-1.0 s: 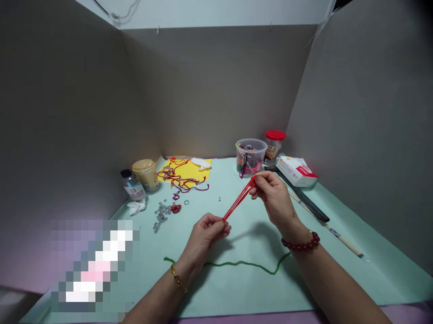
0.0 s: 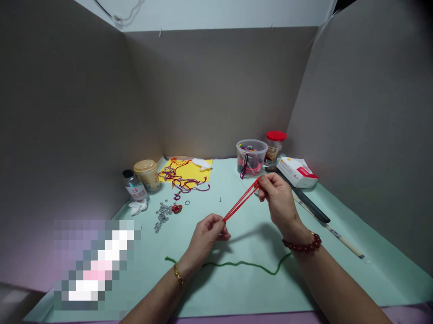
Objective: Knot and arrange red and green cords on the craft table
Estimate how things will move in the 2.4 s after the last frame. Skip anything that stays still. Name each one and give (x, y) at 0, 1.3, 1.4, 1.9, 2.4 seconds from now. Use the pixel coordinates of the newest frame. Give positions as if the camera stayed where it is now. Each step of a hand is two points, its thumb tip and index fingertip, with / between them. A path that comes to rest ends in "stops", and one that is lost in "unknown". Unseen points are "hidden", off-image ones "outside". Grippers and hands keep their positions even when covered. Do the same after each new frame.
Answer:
red cord: (242, 201) (225, 215) (226, 215) (221, 219) (221, 218)
left hand: (227, 221)/(224, 227) (218, 214)/(219, 223) (217, 215)/(218, 223) (204, 216)/(204, 223) (201, 220)/(200, 224)
right hand: (260, 175)/(262, 183) (233, 211)/(236, 216) (235, 212)/(236, 218) (236, 215)/(236, 222) (234, 214)/(232, 218)

